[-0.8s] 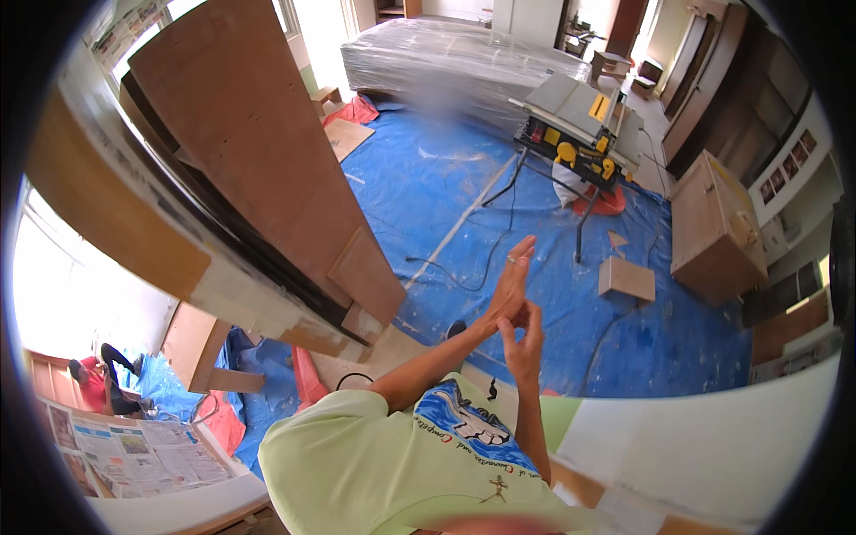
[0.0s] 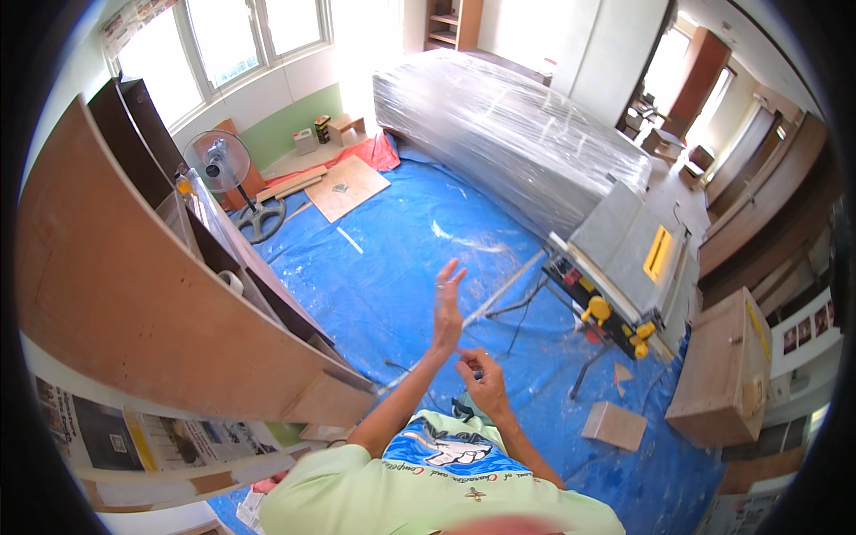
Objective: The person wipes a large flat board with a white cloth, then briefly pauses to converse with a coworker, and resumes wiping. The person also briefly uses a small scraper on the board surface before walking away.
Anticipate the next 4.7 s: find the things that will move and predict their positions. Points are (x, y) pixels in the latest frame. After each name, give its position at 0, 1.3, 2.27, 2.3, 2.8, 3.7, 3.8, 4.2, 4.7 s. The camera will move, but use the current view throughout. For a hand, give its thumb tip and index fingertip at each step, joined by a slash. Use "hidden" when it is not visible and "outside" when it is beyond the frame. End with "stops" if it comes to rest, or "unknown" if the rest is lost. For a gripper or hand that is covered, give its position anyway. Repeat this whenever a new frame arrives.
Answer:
left hand: (452, 282)/(454, 261) (396, 95)/(409, 103) (344, 108)/(340, 115) (344, 108)/(340, 116) (378, 118)/(368, 129) (431, 212)/(426, 227) (430, 225)/(426, 242) (462, 309)/(461, 328) (483, 386)/(479, 406)
right hand: (457, 365)/(459, 348) (425, 92)/(422, 98) (347, 163)/(337, 168) (351, 165)/(341, 171) (371, 185)/(363, 193) (389, 247)/(381, 257) (388, 262)/(380, 271) (382, 327)/(375, 337) (329, 395)/(312, 396)

